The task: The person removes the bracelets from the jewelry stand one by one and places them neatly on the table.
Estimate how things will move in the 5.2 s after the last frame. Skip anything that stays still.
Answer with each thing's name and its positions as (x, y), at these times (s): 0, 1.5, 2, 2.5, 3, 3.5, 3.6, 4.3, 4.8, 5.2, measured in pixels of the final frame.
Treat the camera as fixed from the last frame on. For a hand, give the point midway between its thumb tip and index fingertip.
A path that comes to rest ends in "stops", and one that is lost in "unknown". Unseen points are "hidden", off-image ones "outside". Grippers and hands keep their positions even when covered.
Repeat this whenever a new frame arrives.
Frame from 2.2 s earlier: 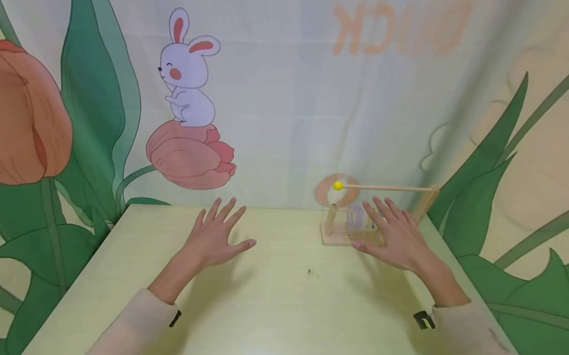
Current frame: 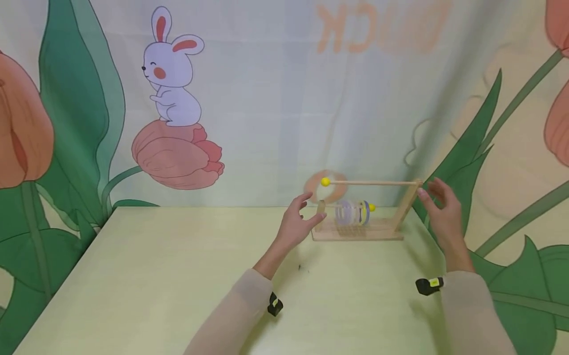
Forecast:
wooden jewelry stand: (364, 214) (362, 214) (345, 211) (310, 214) (292, 218) stops
blue bracelet: (365, 213) (365, 212) (346, 210) (312, 213) (294, 216) stops
yellow bracelet: (361, 213) (360, 212) (341, 210) (309, 213) (290, 216) stops
left hand: (315, 200) (318, 202) (299, 199) (267, 202) (249, 204) stops
right hand: (416, 184) (395, 202) (380, 200) (348, 204) (330, 206) (331, 210) (334, 211) (316, 215) (297, 214) (291, 213)

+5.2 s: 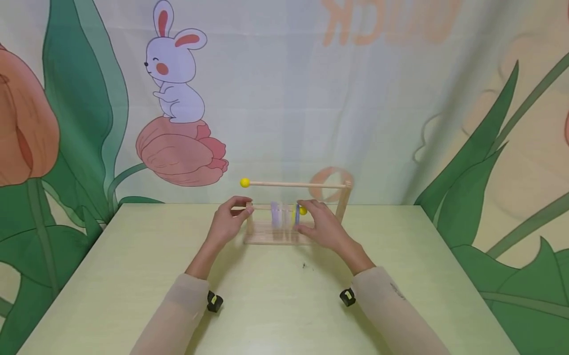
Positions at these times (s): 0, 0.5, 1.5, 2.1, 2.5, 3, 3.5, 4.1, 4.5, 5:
blue bracelet: (298, 216) (299, 217) (296, 218) (304, 218) (307, 226) (291, 239) (271, 256) (266, 263) (265, 263) (263, 267)
right hand: (295, 211) (294, 212) (294, 214) (301, 214) (303, 222) (293, 233) (274, 248) (270, 254) stops

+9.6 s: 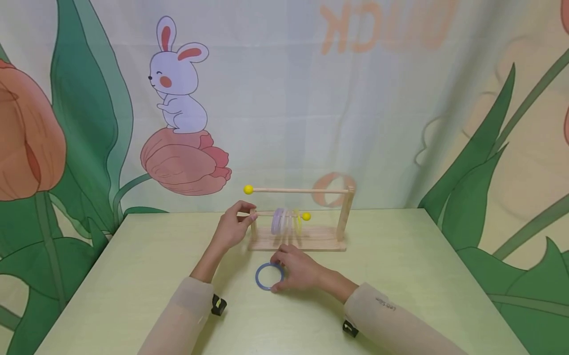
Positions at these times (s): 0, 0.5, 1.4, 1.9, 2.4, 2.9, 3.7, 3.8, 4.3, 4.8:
right hand: (274, 269) (275, 264) (295, 217) (301, 214) (301, 219) stops

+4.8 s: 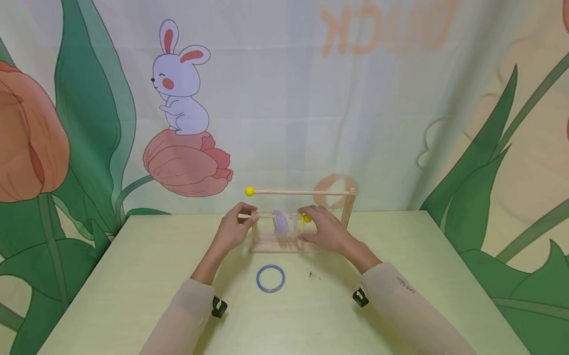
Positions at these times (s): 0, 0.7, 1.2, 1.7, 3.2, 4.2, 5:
yellow bracelet: (300, 226) (305, 225) (310, 232) (303, 248) (296, 266) (299, 272) (300, 275)
right hand: (297, 220) (302, 217) (308, 224) (303, 235) (296, 257) (299, 262) (300, 266)

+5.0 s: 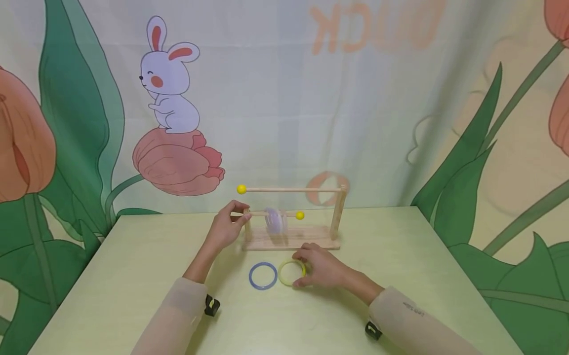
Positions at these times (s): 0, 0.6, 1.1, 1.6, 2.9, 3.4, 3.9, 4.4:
right hand: (293, 264) (293, 265) (293, 265) (293, 256) (288, 216) stops

